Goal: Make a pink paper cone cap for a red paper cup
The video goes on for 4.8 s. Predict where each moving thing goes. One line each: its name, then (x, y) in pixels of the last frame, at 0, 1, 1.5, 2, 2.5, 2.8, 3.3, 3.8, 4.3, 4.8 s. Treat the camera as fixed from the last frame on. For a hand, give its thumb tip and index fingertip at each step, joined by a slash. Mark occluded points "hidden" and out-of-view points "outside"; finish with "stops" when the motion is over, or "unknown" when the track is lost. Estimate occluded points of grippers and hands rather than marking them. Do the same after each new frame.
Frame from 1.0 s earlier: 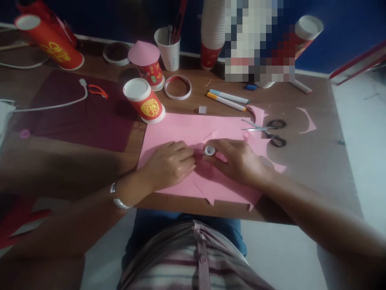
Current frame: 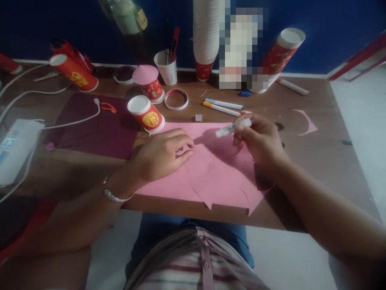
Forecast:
white glue stick: (233, 127) (223, 144) (217, 139) (210, 142) (208, 140) (208, 140) (222, 119) (221, 119) (217, 124) (218, 118)
small clear glue stick cap: (198, 118) (198, 118) (198, 118) (198, 118) (198, 118) (198, 118) (201, 118) (203, 119) (205, 124) (206, 116)
left hand: (193, 151)/(193, 152) (195, 166)/(194, 167) (214, 159)/(209, 135) (211, 146)/(206, 141) (210, 145)/(205, 139) (210, 146)/(204, 141) (203, 136)/(202, 115) (206, 122)/(208, 117) (205, 125)/(209, 122) (200, 129)/(204, 121)
right hand: (234, 127)/(236, 126) (219, 145)/(221, 145) (231, 132)/(219, 136) (222, 137)/(216, 136) (221, 135)/(219, 137) (221, 137)/(222, 137) (232, 122)/(235, 123) (231, 121)/(230, 119) (228, 124)/(222, 123) (229, 121)/(223, 119)

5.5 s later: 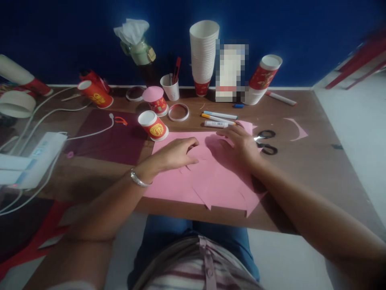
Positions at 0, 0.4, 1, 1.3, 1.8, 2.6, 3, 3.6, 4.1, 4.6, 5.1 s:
pink paper circle cone: (198, 156) (199, 136) (200, 141) (202, 147) (205, 148) (202, 156) stops
left hand: (198, 160)/(198, 151) (203, 140)/(199, 134) (200, 140)/(193, 147) (204, 145)/(196, 151) (205, 148)/(198, 154) (208, 150)/(201, 156) (205, 145)/(197, 152) (206, 146)/(198, 152) (209, 147)/(200, 155) (205, 145)/(198, 153) (206, 153)/(201, 156)
right hand: (221, 139)/(215, 136) (213, 144)/(214, 141) (211, 143)/(216, 148) (211, 144)/(217, 150) (212, 146)/(219, 150) (204, 153)/(215, 156) (202, 158)/(204, 137) (202, 157)/(203, 139) (203, 156)/(203, 139) (205, 154)/(206, 140) (206, 154)/(207, 139)

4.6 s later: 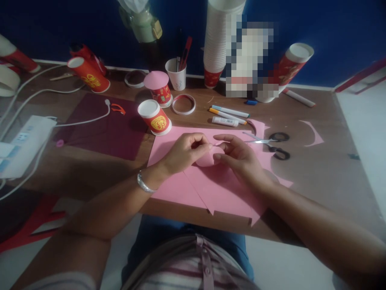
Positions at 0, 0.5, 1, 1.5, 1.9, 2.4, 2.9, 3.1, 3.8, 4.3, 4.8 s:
pink paper circle cone: (210, 155) (211, 157) (211, 156) (211, 157) (210, 157) (209, 146) (210, 148) (209, 148) (208, 150) (209, 149) (211, 139)
left hand: (215, 145)/(206, 154) (215, 154)/(208, 157) (213, 149)/(209, 154) (215, 150)/(207, 154) (216, 150)/(207, 154) (207, 136)/(200, 143) (217, 153)/(215, 148) (215, 151)/(213, 149) (210, 142)/(206, 148) (206, 139)/(199, 148) (203, 131)/(203, 136)
right hand: (213, 155)/(214, 138) (213, 156)/(215, 138) (213, 156)/(215, 139) (210, 156)/(212, 139) (208, 156)/(210, 138) (215, 152)/(215, 136) (216, 153)/(217, 135) (216, 152)/(217, 135) (217, 151)/(216, 136) (219, 146)/(220, 148) (223, 144)/(221, 134)

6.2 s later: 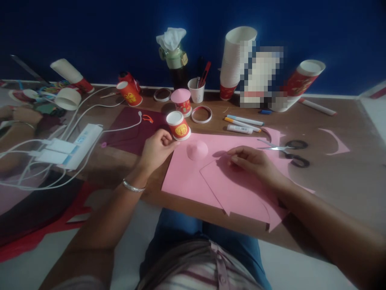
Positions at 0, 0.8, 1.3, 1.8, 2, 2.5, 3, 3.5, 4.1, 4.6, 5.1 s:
red paper cup with gold emblem: (179, 126) (171, 119) (170, 127) (244, 132) (240, 134) (221, 145) (221, 145) (223, 148) (225, 152) (223, 150) (226, 155)
white marker with yellow cap: (242, 124) (242, 124) (242, 124) (242, 124) (242, 124) (242, 124) (244, 121) (264, 109) (250, 125) (259, 117) (242, 128)
left hand: (180, 142)/(171, 140) (179, 128)/(167, 110) (178, 139)/(167, 121) (233, 135)/(231, 113) (235, 129)/(235, 123) (221, 141)/(223, 137) (217, 140)/(225, 136) (222, 149)/(225, 135) (229, 160)/(229, 134) (222, 151)/(227, 132) (227, 166)/(238, 141)
right hand: (230, 158)/(228, 156) (203, 177)/(202, 163) (191, 171)/(191, 156) (197, 186)/(193, 166) (201, 179)/(203, 172) (256, 126)/(254, 129) (257, 127)/(258, 127) (278, 111)/(280, 118) (272, 115)/(270, 118) (277, 111)/(277, 121) (252, 134)/(252, 132)

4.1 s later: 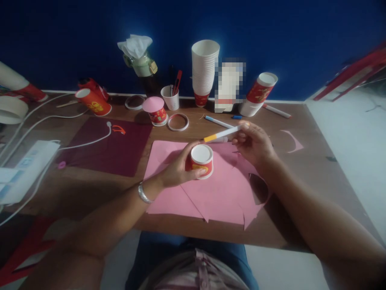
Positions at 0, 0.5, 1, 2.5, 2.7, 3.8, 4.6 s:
red paper cup with gold emblem: (202, 162) (200, 161) (203, 165) (204, 166) (204, 166) (218, 143) (232, 138)
white marker with yellow cap: (222, 134) (230, 126) (217, 135) (215, 129) stops
white marker with teal end: (219, 122) (219, 122) (219, 122) (205, 143) (212, 147) (239, 125) (255, 119)
light blue marker cap: (208, 118) (208, 118) (208, 118) (182, 146) (186, 150) (196, 169) (197, 141)
left hand: (206, 171)/(205, 143) (198, 163)/(202, 141) (205, 176)/(212, 150) (191, 147)/(193, 141) (194, 149)/(194, 143) (189, 147)/(191, 146) (194, 142)/(196, 141)
right hand: (240, 124)/(240, 126) (244, 120)/(245, 128) (227, 140)/(227, 138) (219, 146)/(218, 141) (220, 145)/(214, 140) (209, 155)/(228, 127) (224, 143)/(245, 118)

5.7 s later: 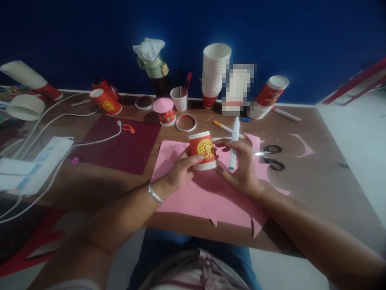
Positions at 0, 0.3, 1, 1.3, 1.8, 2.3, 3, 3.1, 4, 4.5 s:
white marker with teal end: (234, 144) (233, 153) (253, 165) (243, 187) (242, 180) (240, 167) (240, 171) (241, 171) (242, 187) (247, 197)
left hand: (205, 154)/(213, 147) (206, 157)/(209, 150) (204, 149)/(208, 146) (205, 149)/(210, 143) (206, 150)/(211, 146) (207, 151)/(212, 152) (202, 145)/(215, 144) (205, 149)/(214, 146) (206, 150)/(210, 145) (208, 153)/(209, 145)
right hand: (214, 165)/(224, 148) (216, 168)/(225, 168) (247, 169)/(246, 172) (225, 187)/(226, 188) (231, 181)/(224, 181) (232, 166)/(226, 168) (230, 172)/(225, 171) (230, 173)/(224, 172) (222, 187)/(220, 186) (219, 185)/(222, 188)

